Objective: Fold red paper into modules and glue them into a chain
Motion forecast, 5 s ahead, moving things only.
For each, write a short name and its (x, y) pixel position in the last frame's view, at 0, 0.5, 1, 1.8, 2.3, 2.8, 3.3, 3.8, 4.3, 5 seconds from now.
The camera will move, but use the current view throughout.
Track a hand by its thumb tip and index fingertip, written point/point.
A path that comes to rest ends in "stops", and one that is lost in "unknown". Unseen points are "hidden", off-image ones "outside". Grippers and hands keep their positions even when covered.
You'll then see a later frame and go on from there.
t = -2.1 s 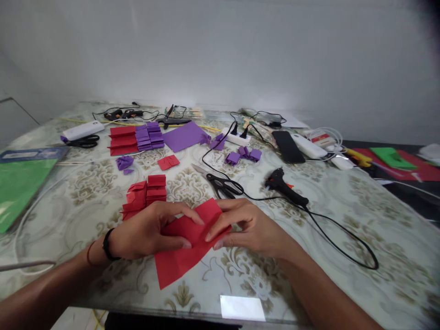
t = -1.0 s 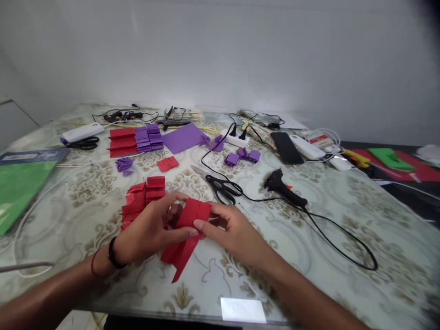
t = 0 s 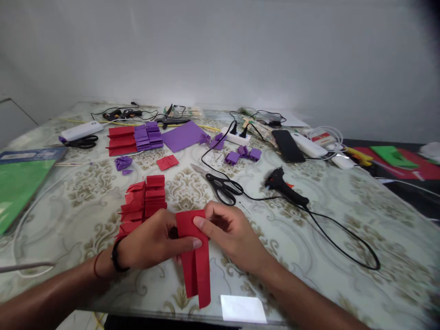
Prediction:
red paper sheet: (195, 253) (196, 257) (194, 258) (186, 223) (184, 216) (182, 208) (176, 203) (175, 200) (183, 233) (183, 239)
right hand: (194, 217)/(213, 232) (197, 212)/(214, 231) (198, 213)/(205, 230) (188, 225)/(199, 234) (188, 223)/(205, 236) (185, 225)/(207, 235) (185, 223)/(201, 237) (188, 221)/(191, 222) (188, 226)/(201, 240) (189, 222)/(204, 235)

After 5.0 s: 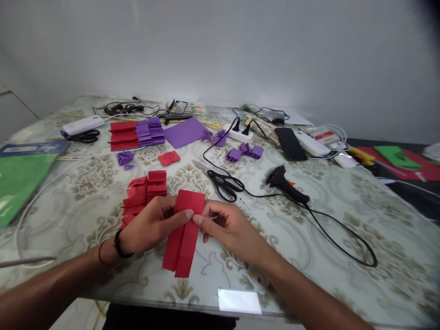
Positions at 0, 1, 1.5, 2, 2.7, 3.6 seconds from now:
red paper sheet: (184, 232) (185, 246) (185, 249) (189, 228) (187, 216) (182, 203)
left hand: (197, 214)/(196, 225) (200, 229)/(203, 234) (199, 226)/(200, 238) (194, 211)/(184, 227) (195, 211)/(185, 227) (191, 204)/(176, 223)
right hand: (191, 216)/(205, 229) (199, 207)/(214, 233) (202, 203)/(212, 234) (192, 216)/(209, 232) (190, 218)/(212, 235) (186, 220)/(214, 231)

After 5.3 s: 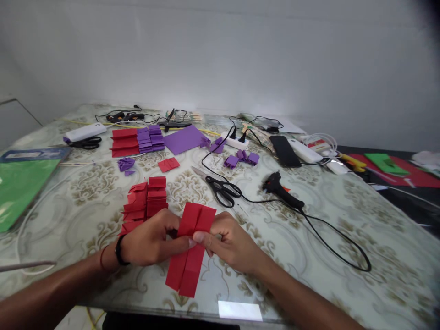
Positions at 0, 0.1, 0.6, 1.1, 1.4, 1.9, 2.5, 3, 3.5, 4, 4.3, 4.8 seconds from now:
red paper sheet: (190, 247) (188, 253) (177, 263) (172, 263) (174, 260) (173, 263) (181, 246) (193, 243) (194, 238) (184, 222) (186, 229) (158, 188)
right hand: (189, 235)/(213, 258) (189, 234)/(213, 260) (189, 233)/(206, 259) (197, 222)/(200, 266) (188, 231)/(200, 261) (191, 226)/(208, 253) (195, 218)/(204, 225) (194, 221)/(199, 227) (194, 226)/(198, 232) (197, 222)/(200, 227) (194, 224)/(199, 228) (212, 203)/(217, 210)

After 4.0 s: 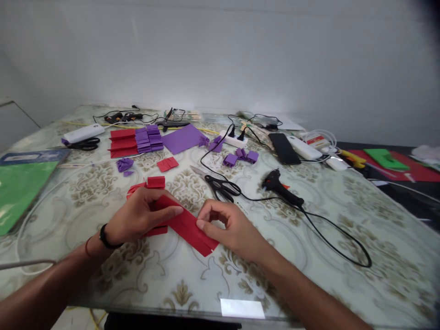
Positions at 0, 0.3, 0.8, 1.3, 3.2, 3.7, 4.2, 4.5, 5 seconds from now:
red paper sheet: (183, 222) (186, 229) (157, 188) (191, 230) (182, 214) (186, 214) (189, 216) (189, 222) (179, 206)
left hand: (182, 208)/(180, 213) (187, 219)/(190, 223) (155, 178)/(153, 179) (193, 218)/(200, 220) (181, 204)/(184, 207) (182, 202)/(186, 202) (186, 208)/(188, 207) (189, 214)/(191, 216) (169, 194)/(168, 196)
right hand: (196, 222)/(200, 226) (194, 223)/(199, 228) (211, 202)/(216, 209) (196, 219)/(198, 223) unknown

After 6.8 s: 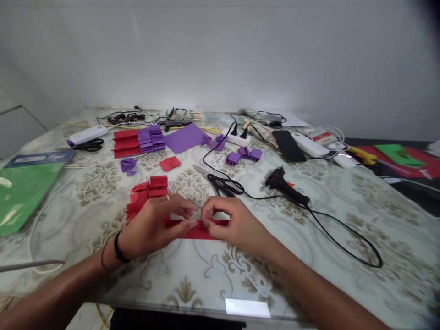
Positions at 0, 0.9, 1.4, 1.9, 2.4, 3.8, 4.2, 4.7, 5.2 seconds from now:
red paper sheet: (196, 229) (192, 205) (198, 219) (195, 223) (197, 217) (187, 225) (189, 232) (190, 236) (186, 231)
left hand: (192, 218)/(195, 213) (179, 196)/(183, 189) (194, 217)/(194, 194) (193, 214)/(192, 186) (195, 214)/(196, 197) (197, 216)/(193, 226) (200, 221)/(178, 237) (200, 223)/(176, 239) (197, 219)/(171, 231)
right hand: (207, 223)/(206, 224) (208, 197)/(209, 200) (208, 199)/(214, 183) (202, 211)/(201, 194) (201, 213)/(197, 199) (199, 210)/(201, 218) (197, 215)/(195, 218) (198, 216)/(197, 221) (199, 212)/(199, 216)

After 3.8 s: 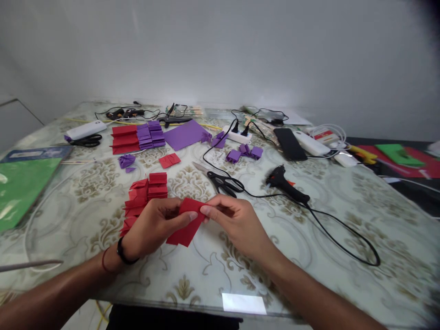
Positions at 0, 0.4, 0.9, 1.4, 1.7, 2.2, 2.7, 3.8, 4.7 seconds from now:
red paper sheet: (186, 223) (188, 229) (189, 233) (186, 228) (185, 226) (184, 231) (191, 204) (196, 222) (193, 226)
left hand: (197, 213)/(192, 223) (199, 219)/(177, 234) (199, 221)/(175, 236) (196, 216)/(170, 228) (196, 215)/(175, 231) (196, 217)/(190, 228) (191, 206)/(192, 195) (193, 210)/(188, 209) (194, 212)/(196, 214)
right hand: (198, 207)/(201, 215) (196, 212)/(195, 215) (198, 213)/(196, 219) (198, 209)/(199, 213) (197, 212)/(199, 216) (197, 214)/(198, 217) (210, 204)/(205, 209) (202, 209)/(203, 204) (197, 212)/(198, 214)

